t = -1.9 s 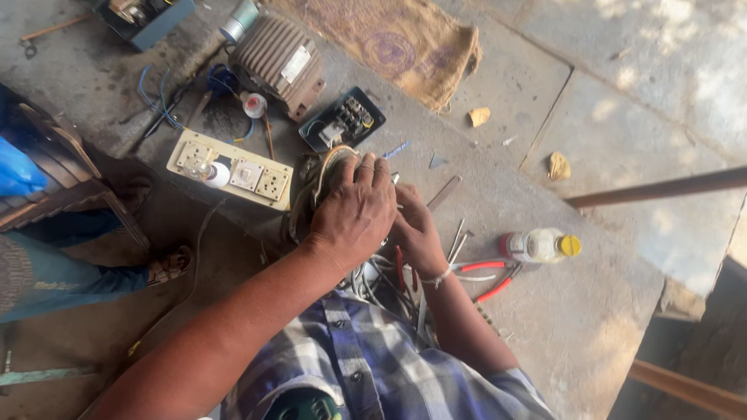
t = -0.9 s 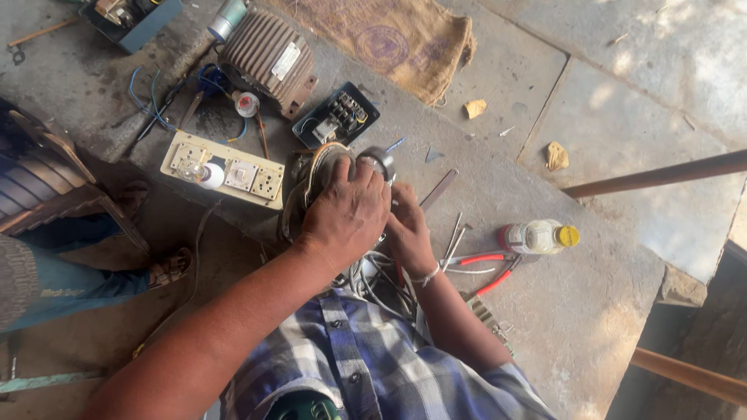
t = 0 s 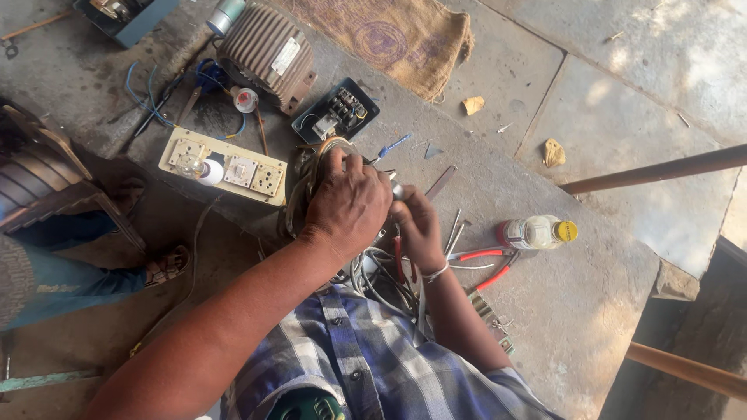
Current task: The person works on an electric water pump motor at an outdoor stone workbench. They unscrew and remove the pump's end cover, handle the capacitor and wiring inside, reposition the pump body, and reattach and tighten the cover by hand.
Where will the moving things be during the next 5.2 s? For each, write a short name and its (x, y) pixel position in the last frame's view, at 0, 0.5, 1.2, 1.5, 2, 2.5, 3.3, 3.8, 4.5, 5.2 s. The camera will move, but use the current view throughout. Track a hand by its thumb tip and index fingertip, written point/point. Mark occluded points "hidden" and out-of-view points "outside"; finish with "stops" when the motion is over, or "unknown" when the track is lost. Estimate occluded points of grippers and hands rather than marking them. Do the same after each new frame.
roll of black electrical tape: (397, 191) (400, 140) (406, 161) (389, 144) (374, 179) (369, 184) (363, 191) (346, 158) (355, 179) (363, 134)
round metal pump end cover: (323, 178) (321, 172) (317, 152) (312, 158) (302, 159) (294, 164) (287, 165) (286, 167) (287, 164) (294, 168)
left hand: (382, 197)/(370, 182) (381, 188)/(376, 162) (371, 179)/(367, 152) (373, 181)/(373, 146) (352, 185)/(347, 153) (353, 183)/(352, 152) (332, 183)/(329, 163) (339, 184)/(337, 162) (334, 182)/(329, 163) (342, 184)/(341, 160)
right hand: (394, 206)/(390, 196) (397, 132)/(390, 145) (403, 161)/(402, 155) (382, 157)/(390, 126) (379, 187)/(379, 185) (375, 146)/(387, 119) (372, 189)/(374, 174) (375, 151)/(393, 130) (344, 176)/(364, 163) (353, 153)/(364, 116)

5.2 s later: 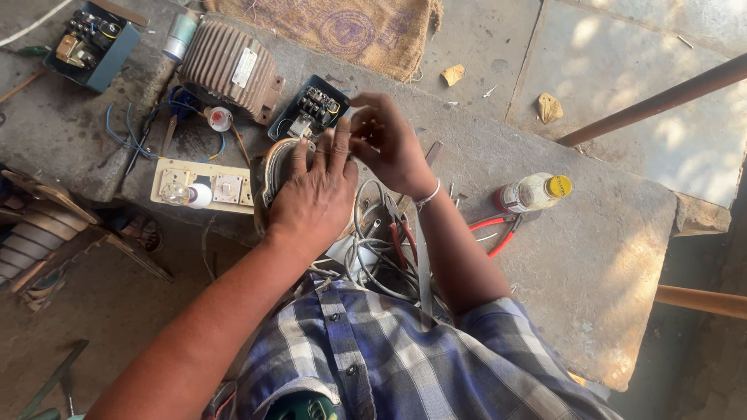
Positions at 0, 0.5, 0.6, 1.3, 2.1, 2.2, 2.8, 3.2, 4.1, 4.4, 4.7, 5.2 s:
roll of black electrical tape: (356, 126) (366, 176) (368, 174) (367, 154) (419, 190) (416, 203) (392, 199) (347, 188) (356, 188) (342, 180) (336, 177) (332, 187)
round metal pump end cover: (293, 176) (281, 188) stops
left hand: (346, 182)/(340, 158) (348, 161)/(347, 165) (346, 159)/(344, 166) (355, 169)/(354, 165) (360, 138)/(380, 127) (365, 158)/(388, 149) (394, 177)/(394, 173) (318, 164)/(328, 162) (318, 141)/(343, 148) (327, 152)/(347, 156) (325, 158)/(342, 158) (319, 158)/(334, 149)
right hand: (350, 147)/(354, 107) (364, 170)/(370, 142) (366, 167)/(370, 144) (358, 187)/(358, 173) (430, 181)/(429, 161) (429, 192)/(425, 171) (391, 233)/(387, 176) (351, 226)/(341, 193) (334, 197)/(358, 190) (320, 187)/(345, 190) (316, 187)/(340, 184) (317, 205)/(335, 205)

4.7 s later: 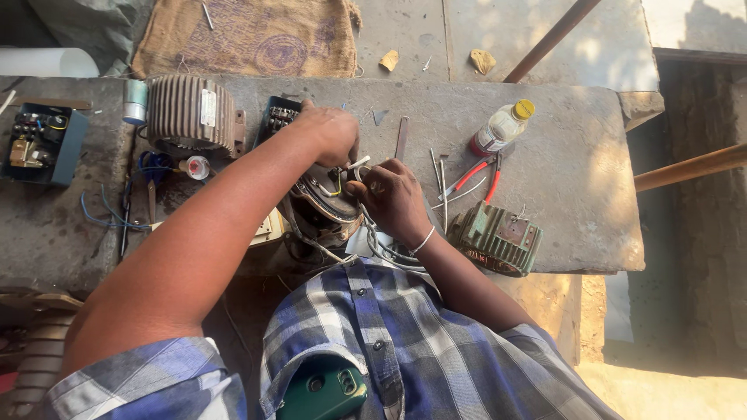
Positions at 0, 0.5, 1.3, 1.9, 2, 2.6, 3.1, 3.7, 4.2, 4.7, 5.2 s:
roll of black electrical tape: (360, 175) (361, 183) (357, 192) (358, 195) (355, 192) (349, 169) (352, 168) (363, 166) (362, 190) (359, 180) (355, 168)
round metal pump end cover: (324, 190) (324, 190) (324, 190) (324, 190) (324, 190) (324, 190) (324, 190) (324, 190) (324, 190) (324, 190) (319, 207)
left hand: (339, 165)/(351, 161) (337, 165)/(344, 155) (331, 175)/(339, 161) (337, 180)/(341, 177) (340, 182)/(343, 177) (350, 195)/(346, 162) (352, 152)/(328, 149) (367, 159)/(340, 155) (360, 201)/(353, 161) (365, 166)/(353, 131) (329, 174)/(316, 159)
right hand: (347, 189)/(363, 180) (354, 203)/(367, 198) (351, 209)/(364, 203) (357, 216)/(368, 207) (358, 212)/(366, 210) (368, 187)/(366, 168) (372, 184)/(364, 176) (362, 191)/(362, 179) (367, 194)/(373, 178) (364, 196)/(375, 192) (362, 190)/(363, 180)

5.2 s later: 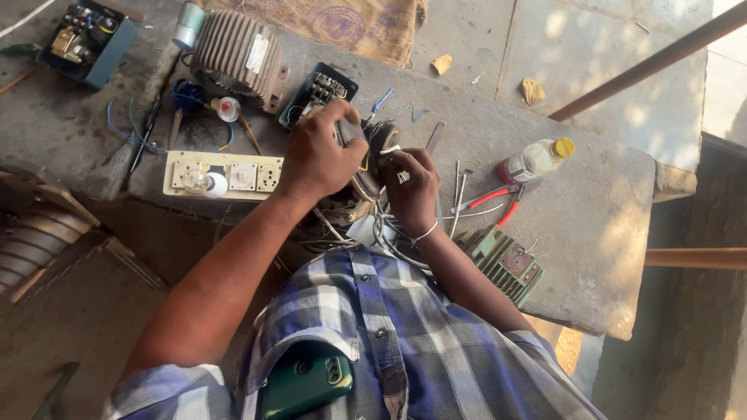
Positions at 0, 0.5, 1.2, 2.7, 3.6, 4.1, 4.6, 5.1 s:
roll of black electrical tape: (384, 140) (365, 144) (352, 146) (342, 155) (362, 121) (359, 138) (368, 137) (358, 134)
round metal pump end cover: (342, 157) (319, 158) (315, 176) (297, 192) (323, 180) (321, 184) (316, 187) (310, 185)
white capacitor with wires: hidden (354, 173) (356, 155) (346, 142) (364, 142) (367, 151) (353, 134) (357, 160)
left hand: (359, 135)/(351, 115) (337, 147)/(325, 135) (319, 135)/(324, 101) (325, 158)/(329, 147) (351, 140)/(338, 140) (346, 149)/(342, 146) (345, 157)/(337, 151) (340, 142)/(335, 146)
right hand: (384, 165)/(388, 154) (365, 169)/(368, 158) (350, 169)/(360, 167) (353, 163)/(371, 168) (371, 142)/(382, 134) (358, 162)/(370, 155) (353, 165)/(359, 143) (358, 181)/(364, 154)

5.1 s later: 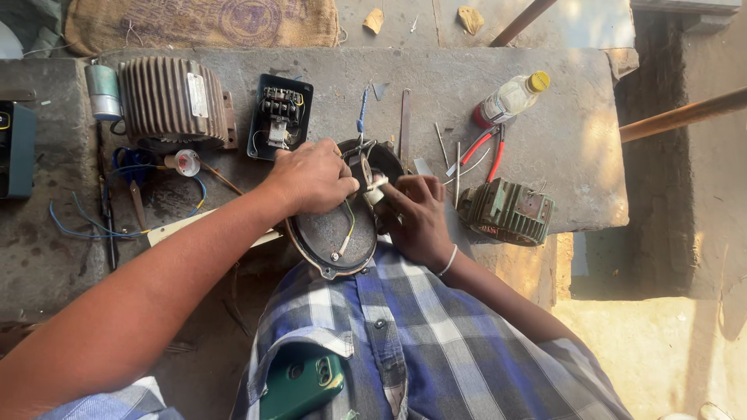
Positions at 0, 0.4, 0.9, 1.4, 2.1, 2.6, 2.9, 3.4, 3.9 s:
roll of black electrical tape: (364, 170) (367, 191) (367, 178) (367, 165) (365, 169) (371, 179) (371, 181) (368, 164) (369, 172)
white capacitor with wires: (373, 195) (355, 175) (351, 173) (372, 189) (376, 186) (374, 188) (374, 177) (374, 183) (374, 188)
left hand: (354, 187)/(346, 189) (357, 195)/(350, 193) (362, 192)/(348, 187) (359, 176)/(346, 182) (358, 194)/(350, 187) (368, 170)/(349, 190) (364, 189)/(353, 180) (368, 197)/(352, 184) (366, 166)/(347, 189)
right hand: (381, 212)/(379, 188) (372, 204)/(380, 194) (362, 207)/(372, 184) (375, 203)/(382, 182) (377, 207)/(382, 162) (378, 206)/(378, 175) (373, 197)/(382, 186) (381, 192)/(376, 166) (377, 198)/(394, 187)

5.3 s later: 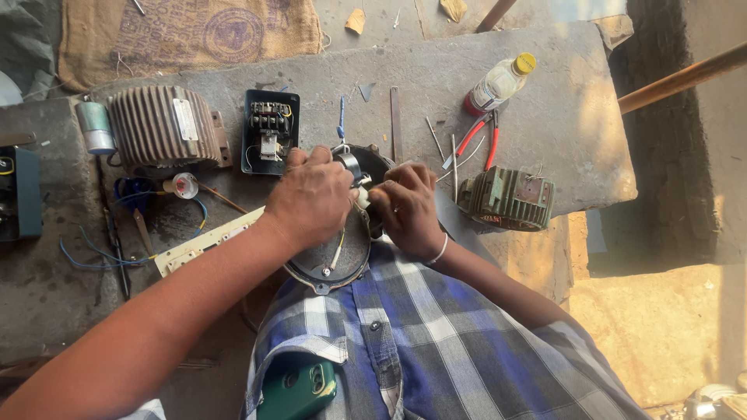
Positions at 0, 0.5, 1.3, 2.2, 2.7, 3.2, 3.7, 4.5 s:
roll of black electrical tape: (348, 167) (353, 199) (355, 168) (355, 181) (346, 189) (345, 214) (373, 221) (356, 178)
round metal pump end cover: (328, 244) (322, 246) (322, 246) (324, 245) (314, 256) (309, 265) (313, 267) (314, 259)
white capacitor with wires: (361, 198) (347, 184) (363, 205) (363, 201) (356, 211) (354, 219) (352, 227) (354, 217)
left hand: (354, 197)/(339, 194) (348, 188)/(338, 193) (342, 206)/(343, 194) (339, 201)/(348, 157) (331, 215)/(333, 174) (325, 221)/(325, 204) (332, 220)/(329, 221) (339, 202)/(337, 190)
right hand: (371, 195)/(372, 191) (357, 216)/(370, 198) (358, 164)/(367, 155) (349, 204)/(357, 189) (343, 215)/(354, 200) (351, 223)/(359, 207) (376, 212)/(376, 202) (373, 175)/(379, 164)

